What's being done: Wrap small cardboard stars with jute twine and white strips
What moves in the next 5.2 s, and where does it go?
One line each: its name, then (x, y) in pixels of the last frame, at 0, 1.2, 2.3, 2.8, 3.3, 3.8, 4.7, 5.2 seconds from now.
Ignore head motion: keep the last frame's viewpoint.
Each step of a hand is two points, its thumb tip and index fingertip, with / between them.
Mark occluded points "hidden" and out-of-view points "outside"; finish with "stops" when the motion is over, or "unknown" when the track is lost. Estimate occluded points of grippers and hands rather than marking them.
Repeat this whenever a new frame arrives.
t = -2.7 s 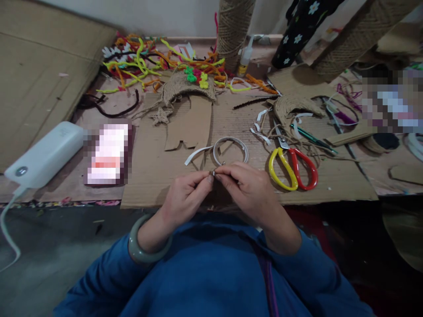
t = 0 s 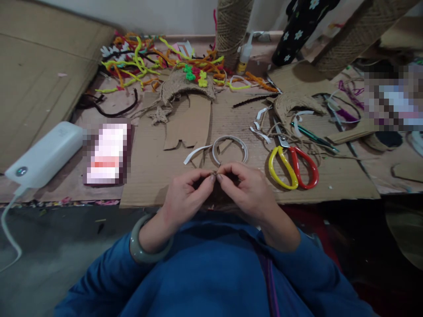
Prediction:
short white tape strip: (215, 174) (214, 176) (212, 173) (215, 173) (224, 175) (216, 183) stops
left hand: (212, 178)/(218, 184) (208, 177)/(214, 178) (204, 171)/(206, 169) (206, 172)/(207, 172) (215, 185)/(216, 186) (217, 181)/(215, 183) (213, 175)/(212, 176) (212, 176)/(212, 178)
right hand: (220, 175)/(217, 180) (220, 177)/(216, 181) (221, 173)/(222, 174) (222, 172)/(224, 173) (232, 165)/(231, 167) (224, 173)/(217, 176) (219, 178)/(217, 175) (219, 180)/(216, 177)

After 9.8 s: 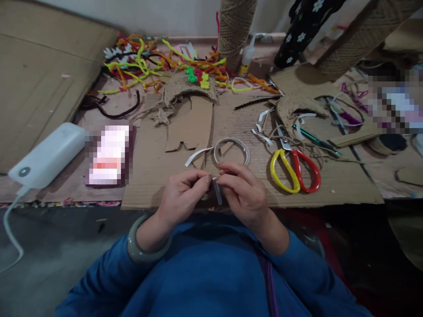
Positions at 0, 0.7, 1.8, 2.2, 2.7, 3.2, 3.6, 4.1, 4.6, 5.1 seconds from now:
left hand: (208, 178)/(213, 186) (209, 178)/(215, 185) (210, 178)/(215, 182) (206, 177)/(213, 175) (206, 179)/(214, 179) (208, 179)/(215, 180) (208, 177)/(216, 179) (208, 179)/(214, 180) (209, 180)/(215, 183) (211, 181)/(217, 181)
right hand: (225, 182)/(214, 183) (223, 183)/(213, 182) (222, 177)/(219, 180) (214, 178)/(211, 177) (215, 176)/(211, 177) (216, 176)/(211, 177) (216, 176)/(211, 176) (217, 175)/(211, 177) (216, 177)/(210, 177) (219, 178)/(216, 181)

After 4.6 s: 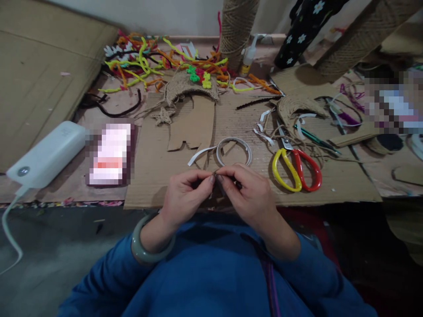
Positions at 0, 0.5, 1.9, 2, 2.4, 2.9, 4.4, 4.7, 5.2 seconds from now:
small cardboard star: (216, 175) (219, 176) (222, 175) (222, 175) (223, 173) (223, 173) (229, 170) stops
left hand: (213, 179)/(218, 182) (215, 180)/(221, 180) (216, 181)/(223, 181) (216, 181)/(222, 180) (214, 180)/(221, 180) (213, 179)/(218, 179) (218, 189)/(227, 184) (218, 188)/(228, 181) (216, 186)/(226, 180)
right hand: (220, 176)/(214, 177) (223, 177)/(220, 180) (225, 178)/(222, 185) (225, 179)/(222, 185) (224, 179)/(221, 186) (224, 180)/(221, 186) (229, 183)/(226, 189) (227, 184)/(225, 187) (224, 182)/(226, 185)

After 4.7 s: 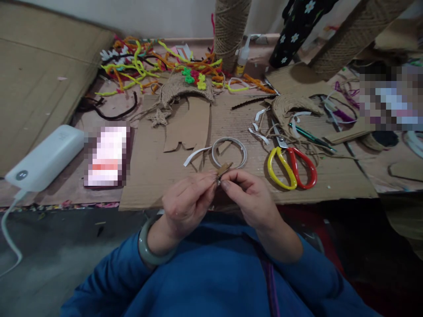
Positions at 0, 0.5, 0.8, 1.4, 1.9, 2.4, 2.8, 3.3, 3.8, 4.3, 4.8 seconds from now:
left hand: (212, 187)/(221, 180) (210, 186)/(219, 179) (213, 182)/(218, 180) (212, 184)/(222, 182) (211, 181)/(216, 182) (212, 180)/(216, 180) (212, 181)/(218, 180) (211, 179)/(215, 179) stops

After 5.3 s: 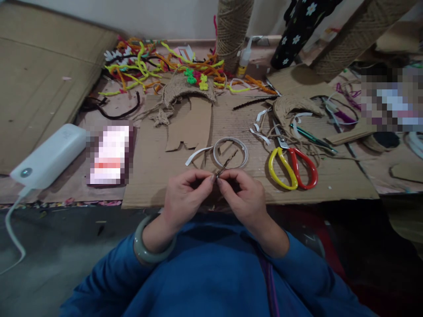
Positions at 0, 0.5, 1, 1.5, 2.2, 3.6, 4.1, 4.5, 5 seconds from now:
small cardboard star: (225, 166) (224, 165) (224, 164) (225, 166) (225, 168) (212, 170) (212, 159) (215, 167) (220, 170)
short white tape strip: hidden hidden hidden hidden hidden (209, 177) (259, 146) hidden hidden
left hand: (212, 178)/(215, 179) (211, 179)/(216, 180) (212, 178)/(215, 179) (211, 178)/(214, 178) (211, 179)/(214, 180) (204, 174)/(206, 176) (200, 164)/(195, 169) (201, 168)/(195, 174) (197, 165)/(200, 170)
right hand: (219, 180)/(216, 181) (219, 180)/(216, 182) (219, 180)/(217, 182) (219, 180)/(217, 182) (220, 181)/(217, 184) (207, 179)/(213, 180) (268, 150)/(264, 152) (242, 153)/(231, 148) (231, 167)/(230, 170)

